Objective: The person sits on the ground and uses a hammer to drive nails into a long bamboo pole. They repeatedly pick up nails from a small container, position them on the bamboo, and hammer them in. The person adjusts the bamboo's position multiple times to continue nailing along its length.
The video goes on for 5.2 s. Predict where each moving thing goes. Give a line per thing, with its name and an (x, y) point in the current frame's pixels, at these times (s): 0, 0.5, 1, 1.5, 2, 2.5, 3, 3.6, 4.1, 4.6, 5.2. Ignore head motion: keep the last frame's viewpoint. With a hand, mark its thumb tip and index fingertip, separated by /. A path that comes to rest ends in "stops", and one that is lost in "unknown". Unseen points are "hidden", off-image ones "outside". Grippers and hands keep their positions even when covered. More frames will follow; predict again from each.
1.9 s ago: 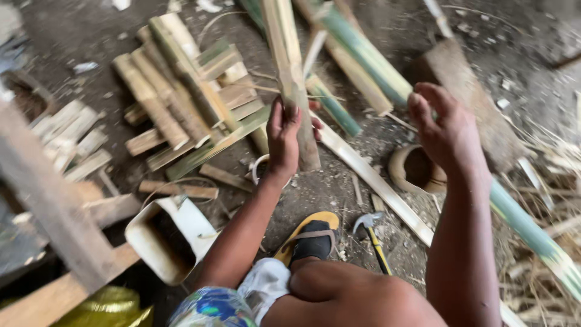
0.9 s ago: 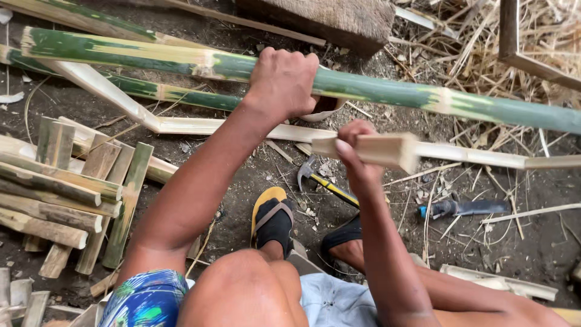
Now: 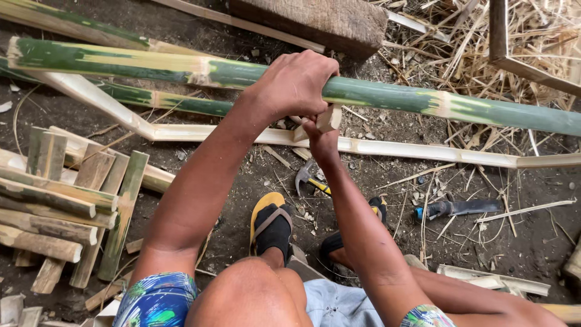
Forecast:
long green bamboo pole frame: (404, 98) (404, 110) (408, 107) (413, 123) (422, 94) (422, 94) (400, 91) (402, 91) (392, 89) (398, 95) (400, 89)
claw hammer with yellow and black handle: (318, 184) (318, 184) (318, 184) (318, 184) (318, 184) (318, 184) (342, 193) (422, 167) (473, 147) outside (448, 152)
short pale bamboo slat: (322, 123) (308, 130) (351, 147) stops
small dark nail: hidden hidden hidden hidden hidden (414, 114) (413, 111) (412, 108) (413, 114) (409, 121) (388, 121)
left hand: (318, 102)/(325, 83) (336, 121)/(331, 90) (339, 115)/(337, 85) (349, 85)/(335, 81) (352, 53)/(362, 50) (369, 91)/(370, 86) (369, 80)/(368, 78) (370, 84)/(369, 80) (369, 92)/(375, 86) (367, 102)/(371, 94) (347, 126)/(329, 94)
right hand: (305, 123)/(307, 114) (305, 106)/(302, 108) (328, 120)/(327, 109) (310, 82)/(311, 86) (346, 145)/(346, 150) (382, 97)/(377, 103) (348, 205)/(352, 190) (425, 213)/(411, 208) (453, 192)/(438, 190) (509, 216)/(489, 201) (423, 173)/(429, 184)

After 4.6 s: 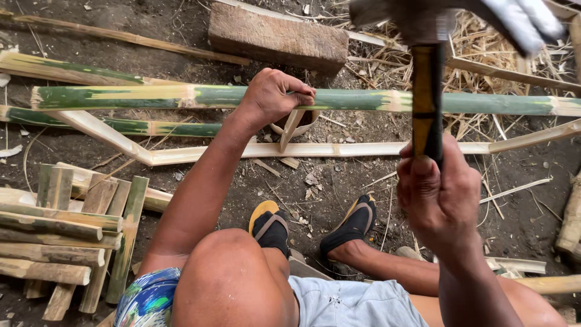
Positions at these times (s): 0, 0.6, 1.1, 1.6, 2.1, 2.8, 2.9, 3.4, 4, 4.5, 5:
long green bamboo pole frame: (359, 100) (359, 95) (351, 97) (357, 97) (354, 94) (352, 102) (350, 104) (355, 109) (354, 111) (359, 119) (360, 117)
claw hammer with yellow and black handle: (427, 86) (360, 119) (454, 74) (335, 114) (357, 106) (353, 118) (349, 83) (330, 115) (311, 141) stops
short pale bamboo slat: (290, 127) (290, 127) (290, 127) (290, 127) (290, 127) (290, 127) (290, 127) (290, 127) (290, 127) (285, 127) (273, 140)
small dark nail: (313, 94) (297, 98) stops
left hand: (313, 101)/(315, 93) (301, 125)/(282, 100) (300, 120)/(273, 103) (299, 116)/(275, 98) (288, 115)/(295, 84) (293, 125)/(275, 96) (293, 129)/(272, 96) (289, 125)/(275, 102) (295, 120)/(270, 103) (282, 121)/(270, 108) (281, 122)/(274, 105)
right hand: (419, 165)/(407, 157) (368, 154)/(377, 163) (426, 154)/(420, 158) (385, 143)/(385, 155) (382, 149)/(377, 162) (369, 135)/(363, 129) (372, 116)/(365, 121) (357, 132)/(344, 124) (292, 164)/(304, 135) (286, 117)/(282, 120) (283, 118)/(278, 118)

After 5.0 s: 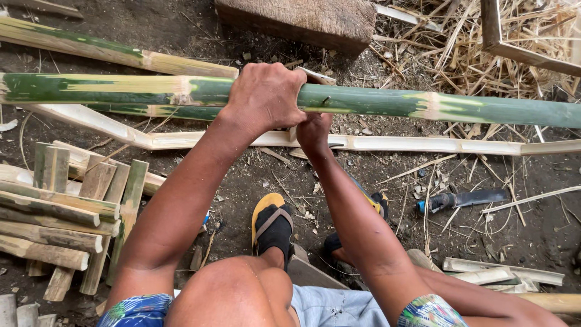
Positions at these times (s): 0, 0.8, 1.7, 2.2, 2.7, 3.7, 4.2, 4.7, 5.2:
long green bamboo pole frame: (386, 102) (388, 102) (390, 92) (398, 91) (396, 87) (388, 93) (387, 100) (395, 98) (395, 98)
claw hammer with yellow and black handle: (363, 193) (363, 193) (361, 170) (440, 155) (417, 138) outside (465, 153) (389, 129) (387, 84)
short pale bamboo slat: (295, 133) (293, 132) (309, 123) stops
left hand: (303, 109)/(297, 88) (307, 115)/(290, 94) (326, 121)/(291, 85) (326, 118)/(300, 87) (325, 119)/(297, 92) (322, 118)/(288, 98) (325, 125)/(288, 104) (292, 110)/(287, 101) (306, 110)/(304, 110)
right hand: (304, 101)/(297, 100) (302, 106)/(296, 108) (380, 181)/(376, 172) (407, 161)/(407, 159) (405, 155)/(409, 161) (505, 163)/(472, 162) (428, 157)/(420, 161) (386, 145)/(391, 153) (383, 147)/(384, 162)

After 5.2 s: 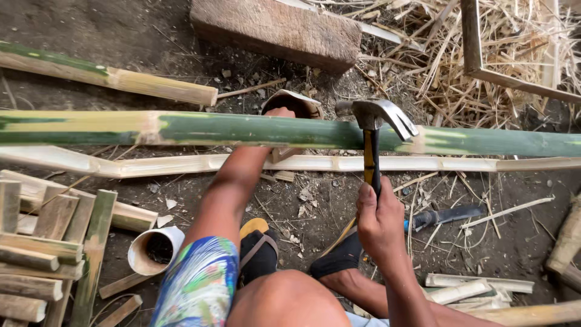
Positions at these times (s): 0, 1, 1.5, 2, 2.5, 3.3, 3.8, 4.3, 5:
long green bamboo pole frame: (359, 136) (359, 136) (359, 136) (387, 130) (385, 134) stops
claw hammer with yellow and black handle: (371, 154) (358, 136) (374, 136) (404, 147) (436, 116) outside (518, 90) (369, 138) (359, 194)
small dark nail: hidden hidden (328, 100) (327, 109) (331, 116) (321, 116) (321, 116) hidden hidden
left hand: (286, 128)/(284, 128) (251, 171)/(258, 169) (330, 100)/(328, 94) (327, 110)/(329, 108) (332, 122)/(332, 114) (316, 154)/(284, 125) (315, 152)/(282, 127) (319, 152)/(280, 125) (322, 143)/(286, 122)
right hand: (365, 184)/(366, 198) (364, 179)/(361, 186) (379, 202)/(381, 185) (420, 244)/(401, 228) (469, 228)/(448, 224) (511, 233)/(479, 224) (423, 197)/(419, 212) (433, 186)/(437, 207) (366, 226)/(370, 223)

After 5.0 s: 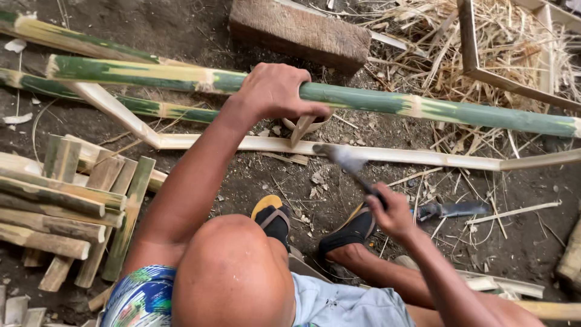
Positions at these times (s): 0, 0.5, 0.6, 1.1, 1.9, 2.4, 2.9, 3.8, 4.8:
long green bamboo pole frame: (377, 102) (341, 101) (322, 100) (200, 120) (371, 127) (372, 159) (226, 93) (213, 83) (205, 91)
claw hammer with yellow and black handle: (361, 180) (302, 189) stops
short greenish bamboo slat: hidden hidden hidden outside (292, 36) (463, 162) (390, 165) (353, 144) (335, 154)
left hand: (325, 107)/(296, 95) (205, 66)/(202, 63) (137, 86)/(132, 76) (40, 209)/(14, 226) (269, 130)/(249, 89) (354, 162)/(369, 130) (229, 97)/(229, 84) (308, 110)/(305, 100) (355, 137)/(360, 119)
right hand: (366, 195)/(370, 195) (221, 81)/(221, 61) (179, 73)/(186, 50) (110, 126)/(90, 79) (281, 43)/(255, 42) (527, 139)/(500, 131) (395, 153)/(398, 152) (345, 128)/(344, 136) (342, 125)/(335, 126)

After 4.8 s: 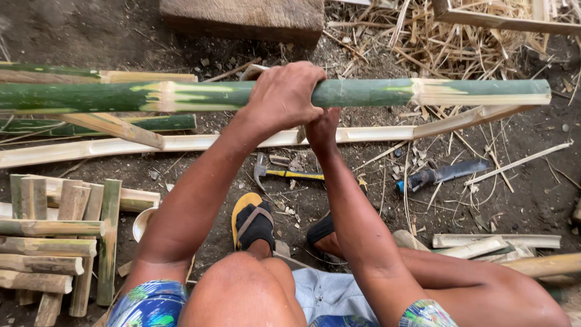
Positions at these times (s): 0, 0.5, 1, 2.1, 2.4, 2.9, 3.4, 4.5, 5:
long green bamboo pole frame: (113, 97) (117, 93) (103, 81) (122, 92) (108, 104) (108, 104) (118, 97) (126, 105) (124, 106)
claw hammer with yellow and black handle: (290, 174) (290, 174) (290, 174) (290, 174) (290, 174) (282, 175) (283, 178) (392, 133) (380, 130)
small dark nail: hidden hidden hidden hidden (339, 70) (331, 70) (333, 79) (334, 95) (334, 95)
left hand: (318, 110)/(319, 89) (316, 107)/(320, 87) (346, 101)/(322, 89) (342, 87)/(350, 69) (327, 91)/(339, 65) (327, 74)/(327, 71) (333, 84)/(331, 85) (332, 102)/(333, 98) (332, 105)/(334, 99)
right hand: (307, 98)/(302, 99) (304, 95)/(303, 94) (252, 118)/(257, 119) (361, 94)/(357, 84) (347, 71)/(342, 69) (296, 168)/(298, 161) (295, 190)/(301, 173) (394, 189)/(391, 189) (392, 182)/(394, 187)

